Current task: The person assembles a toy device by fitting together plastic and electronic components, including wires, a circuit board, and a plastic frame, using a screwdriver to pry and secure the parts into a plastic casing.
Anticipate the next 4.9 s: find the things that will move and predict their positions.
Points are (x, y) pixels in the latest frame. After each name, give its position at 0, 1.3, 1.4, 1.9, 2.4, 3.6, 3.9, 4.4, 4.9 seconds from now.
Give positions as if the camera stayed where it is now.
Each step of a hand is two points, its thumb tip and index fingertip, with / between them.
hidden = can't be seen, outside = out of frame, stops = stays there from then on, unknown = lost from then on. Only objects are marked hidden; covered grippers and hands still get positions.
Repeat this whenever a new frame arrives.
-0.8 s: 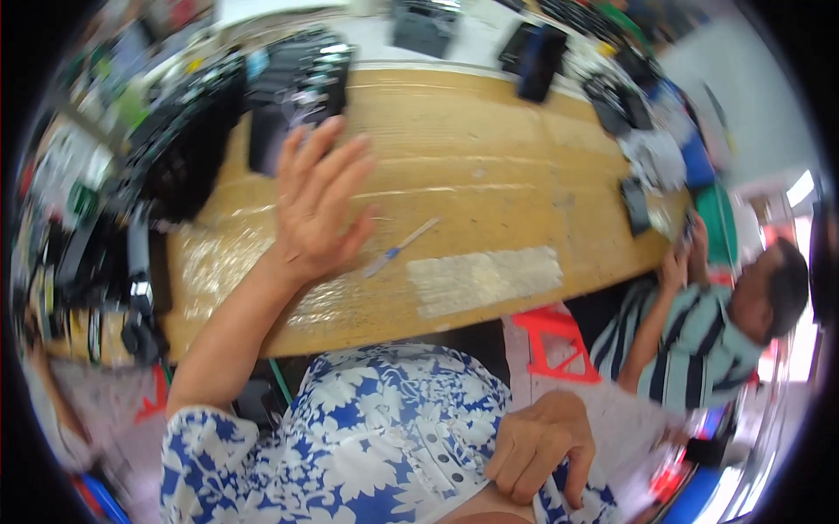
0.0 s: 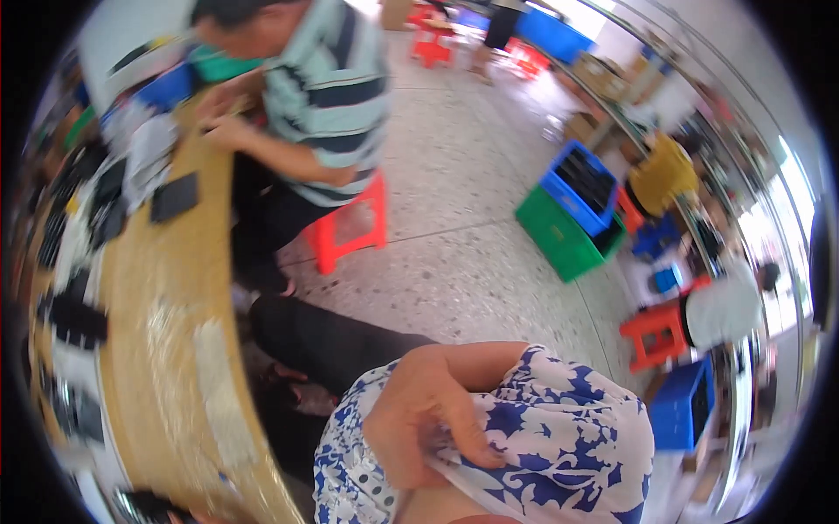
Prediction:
left hand: (225, 374)/(198, 367) (505, 320)/(499, 325) (506, 323)/(499, 328) (267, 274)/(272, 266) (192, 502)/(176, 494) (196, 492)/(194, 494) (182, 477)/(182, 480) (170, 473)/(173, 475) (184, 487)/(184, 492)
right hand: (508, 462)/(458, 471) (580, 254)/(535, 287) (576, 276)/(539, 291) (468, 291)/(422, 314) (419, 244)/(403, 302) outside outside outside outside

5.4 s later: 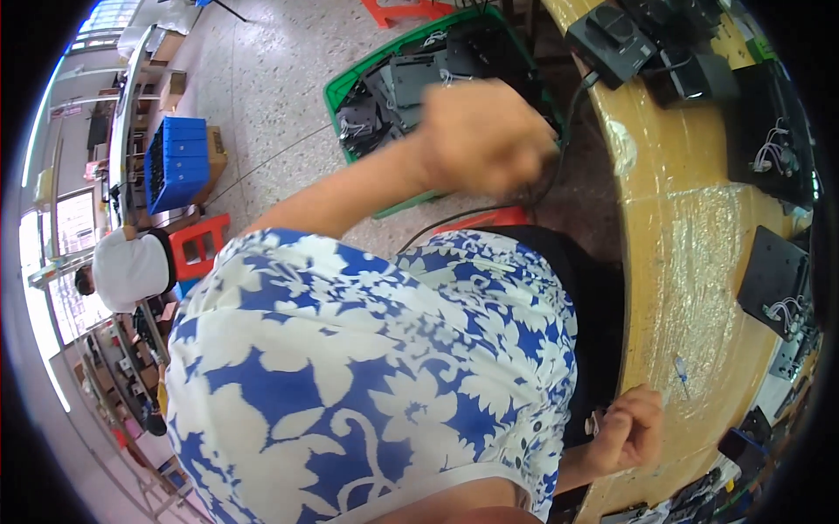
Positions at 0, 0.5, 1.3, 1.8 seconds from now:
black plastic casing panel with wires: (419, 79) (430, 77) (401, 71) (638, 326)
left hand: (535, 131)/(541, 134) (419, 76)/(385, 69) (369, 53)/(365, 51) (648, 288)/(675, 267)
right hand: (601, 407)/(610, 399) (638, 372)/(635, 373) (644, 365)/(639, 364) (648, 426)/(678, 342)

